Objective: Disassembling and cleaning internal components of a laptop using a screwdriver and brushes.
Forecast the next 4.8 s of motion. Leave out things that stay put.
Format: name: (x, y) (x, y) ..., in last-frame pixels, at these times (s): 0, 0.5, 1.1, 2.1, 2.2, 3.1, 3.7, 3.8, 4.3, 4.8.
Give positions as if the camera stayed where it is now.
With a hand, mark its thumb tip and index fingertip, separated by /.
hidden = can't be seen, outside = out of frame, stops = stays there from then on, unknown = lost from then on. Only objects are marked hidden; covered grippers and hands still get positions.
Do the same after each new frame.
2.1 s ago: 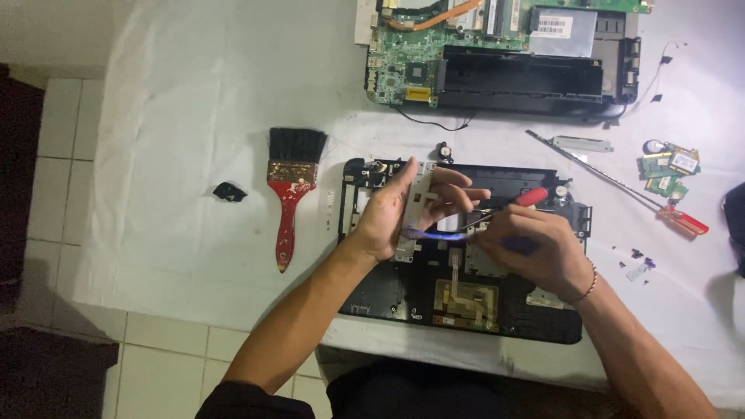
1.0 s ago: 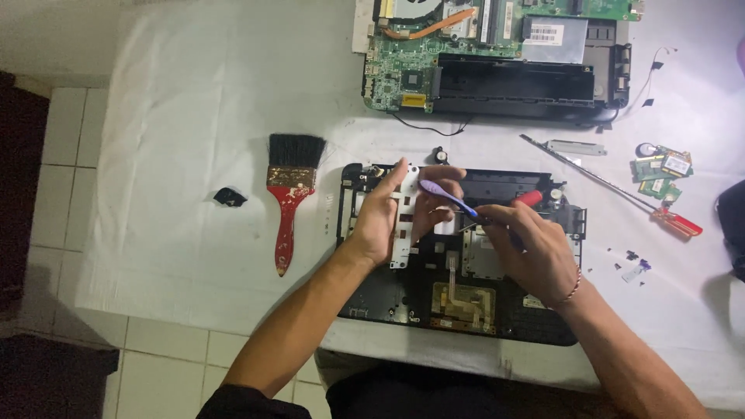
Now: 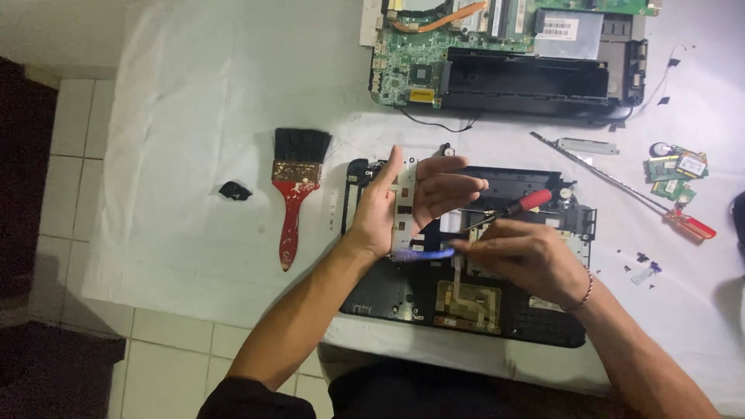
silver metal bracket: (404, 209) (404, 208) (416, 217) (417, 223) (417, 221) (314, 201) (271, 216) (283, 207) (298, 197) (295, 205)
blue toothbrush: (460, 250) (466, 239) (470, 235) (474, 230) (466, 240) (532, 180) (527, 170) (526, 172) (528, 174) (534, 176)
left hand: (389, 147)/(466, 157) (385, 147)/(456, 171) (421, 161)/(489, 175) (422, 163)/(489, 174) (421, 163)/(489, 174) (327, 206)/(318, 208) (288, 227)/(259, 199) (291, 220)/(268, 189) (311, 203)/(285, 172) (444, 331)/(439, 322)
right hand: (473, 260)/(458, 254) (482, 248)/(465, 239) (486, 241)/(469, 236) (487, 231)/(478, 227) (477, 244)/(467, 242) (538, 201)/(534, 199) (537, 187)/(535, 192) (535, 186)/(536, 195) (540, 190)/(535, 194) (543, 191)/(539, 192)

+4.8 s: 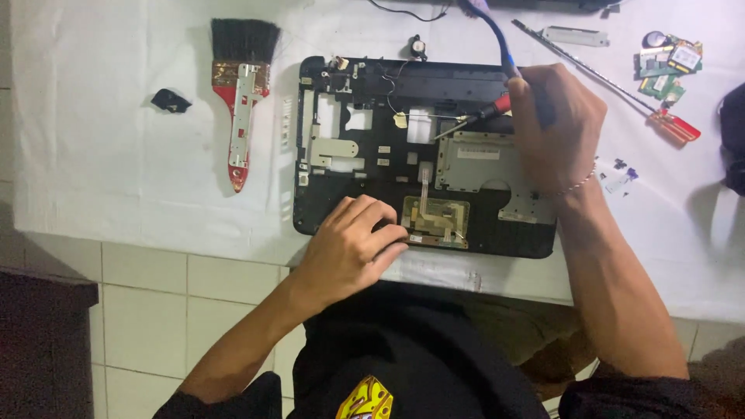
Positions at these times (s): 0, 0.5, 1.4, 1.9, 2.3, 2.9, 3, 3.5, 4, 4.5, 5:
blue toothbrush: (509, 64) (508, 64) (505, 263) (460, 254) (436, 257) (458, 242) (432, 243) (409, 235) (444, 227) (416, 243) (455, 249)
narrow brown touchpad button board: (433, 241) (429, 236) (439, 224) stops
left hand: (406, 244)/(401, 234) (406, 237)/(403, 231) (406, 207)/(402, 211) (405, 205)/(406, 205) stops
right hand: (517, 78)/(514, 86) (515, 78)/(512, 89) (519, 275)/(521, 261) (475, 273)/(480, 266) (452, 272)/(460, 274) (470, 263)/(481, 259) (443, 264)/(456, 260) (424, 259)/(427, 247) (459, 249)/(470, 248) (433, 266)/(435, 252) (465, 274)/(467, 255)

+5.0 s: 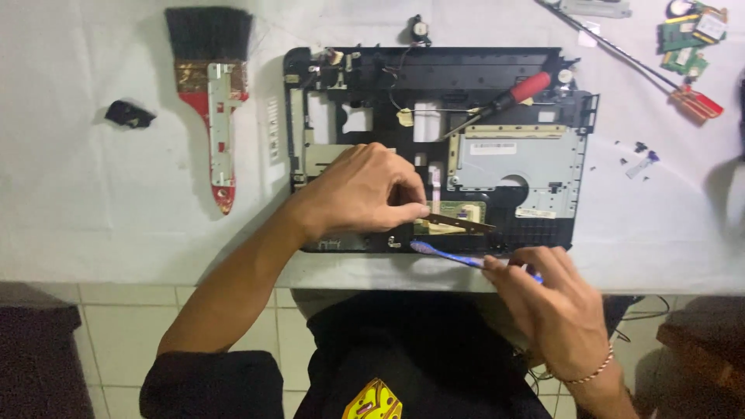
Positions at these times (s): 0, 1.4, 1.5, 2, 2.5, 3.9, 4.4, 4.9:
blue toothbrush: (484, 264) (595, 237) (563, 247) (589, 233) (581, 223) (587, 203) stops
narrow brown touchpad button board: (459, 222) (460, 223) (460, 225) (461, 224) (461, 241) (452, 245) stops
left hand: (424, 213)/(419, 213) (424, 214)/(418, 216) (424, 214)/(417, 218) (425, 214)/(419, 215) (421, 233)/(418, 233) (428, 238)/(431, 229) (432, 234)/(431, 231) (435, 232)/(431, 230)
right hand: (489, 280)/(490, 260) (604, 250)/(615, 238) (570, 264)/(578, 249) (598, 242)/(605, 234) (583, 229)/(599, 222) (483, 245)/(478, 243) (485, 244)/(482, 244) (492, 242)/(485, 244)

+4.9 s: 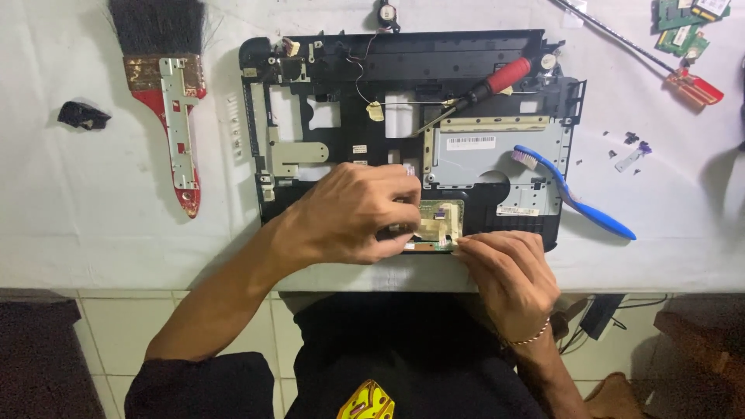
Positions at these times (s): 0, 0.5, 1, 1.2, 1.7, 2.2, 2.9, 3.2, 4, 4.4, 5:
left hand: (408, 231)/(403, 229) (406, 215)/(405, 212) (407, 214)/(407, 211) (408, 216)/(409, 212) (432, 229)/(439, 227) (448, 231)/(432, 232) (448, 225)/(442, 225) (443, 222)/(447, 221) (443, 228)/(449, 212) (437, 221)/(432, 220) (437, 223)/(436, 217)
right hand: (464, 242)/(457, 245) (443, 250)/(439, 242) (452, 255)/(437, 244) (449, 254)/(439, 243) (451, 253)/(441, 244) (449, 259)/(438, 250) (451, 257)/(438, 245) (451, 257)/(438, 244) (456, 262)/(440, 243) (450, 257)/(435, 243) (429, 246)/(433, 241)

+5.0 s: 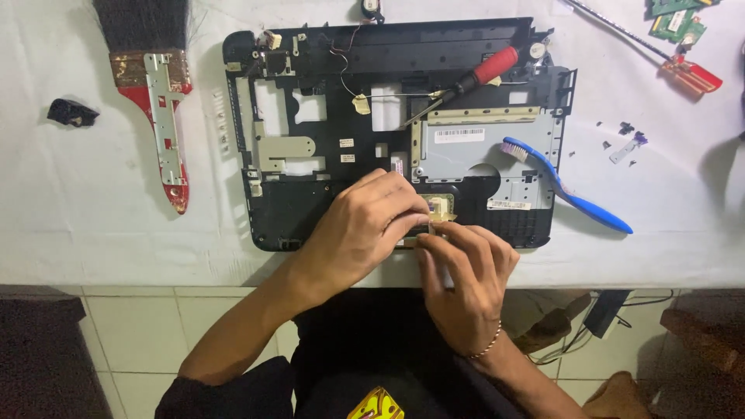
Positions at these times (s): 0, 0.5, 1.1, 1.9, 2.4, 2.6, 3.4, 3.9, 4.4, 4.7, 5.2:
left hand: (426, 218)/(425, 211) (413, 226)/(406, 213) (399, 226)/(393, 217) (411, 224)/(417, 211) (407, 228)/(422, 211) (407, 233)/(418, 215) (415, 267)/(400, 240) (396, 250)/(382, 230) (392, 256)/(383, 224) (391, 259)/(382, 229) (392, 261)/(389, 240)
right hand: (420, 242)/(423, 236) (432, 223)/(439, 240) (431, 226)/(441, 248) (434, 230)/(437, 250) (440, 227)/(445, 234) (447, 231)/(438, 237) (448, 251)/(441, 249) (454, 248)/(441, 251) (452, 250)/(440, 253) (450, 248)/(439, 250) (418, 259)/(415, 254)

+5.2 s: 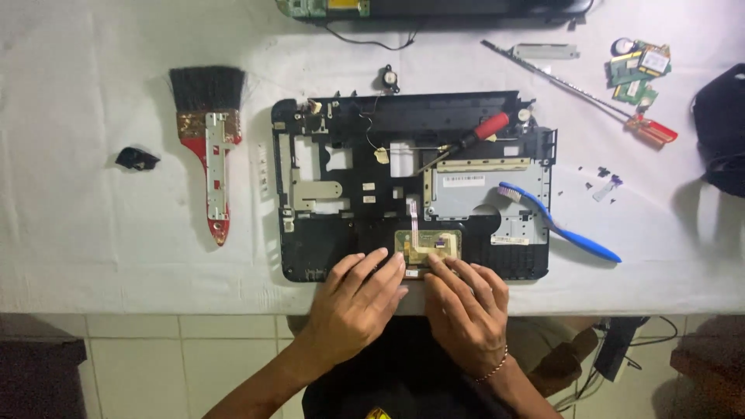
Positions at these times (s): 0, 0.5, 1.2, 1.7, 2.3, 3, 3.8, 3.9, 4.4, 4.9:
blue toothbrush: (554, 226) (554, 226) (547, 215) (593, 186) (596, 190) (600, 195) stops
screwdriver with red and black handle: (467, 141) (467, 141) (467, 141) (467, 141) (474, 143) (465, 81) (485, 105) (487, 100) (495, 87) (489, 91)
left hand: (406, 285)/(404, 266) (409, 280)/(407, 258) (324, 151)/(306, 114) (266, 89)/(271, 74) (314, 118)/(311, 93) (346, 123)/(337, 95) (338, 117)/(342, 106) (329, 110)/(329, 90) (298, 92)/(303, 85) (300, 96)/(298, 86)
right hand: (430, 283)/(426, 278) (431, 278)/(428, 272) (539, 214)/(559, 209) (590, 188)/(604, 187) (492, 134)/(464, 109) (486, 100)/(483, 79) (500, 104)/(510, 89) (505, 101)/(513, 88) (521, 93)/(521, 85) (512, 92)/(514, 85)

